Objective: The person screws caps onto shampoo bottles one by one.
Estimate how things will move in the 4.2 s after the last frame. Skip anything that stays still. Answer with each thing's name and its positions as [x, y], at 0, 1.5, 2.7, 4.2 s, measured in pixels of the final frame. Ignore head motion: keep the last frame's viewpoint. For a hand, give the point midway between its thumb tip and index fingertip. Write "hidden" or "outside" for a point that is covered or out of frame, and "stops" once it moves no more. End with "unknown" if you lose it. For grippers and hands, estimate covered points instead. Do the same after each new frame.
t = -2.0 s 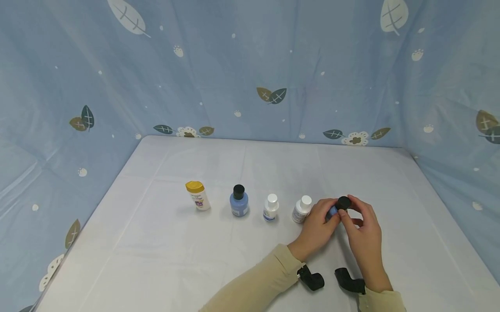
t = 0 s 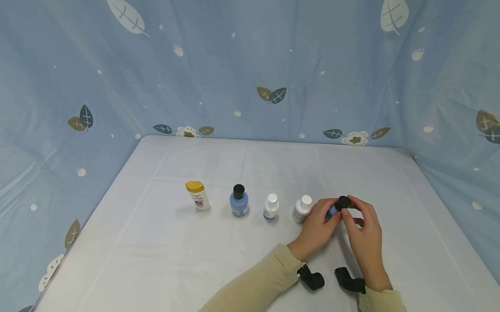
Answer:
right hand: [347, 206] [344, 205] [344, 205] [362, 198]

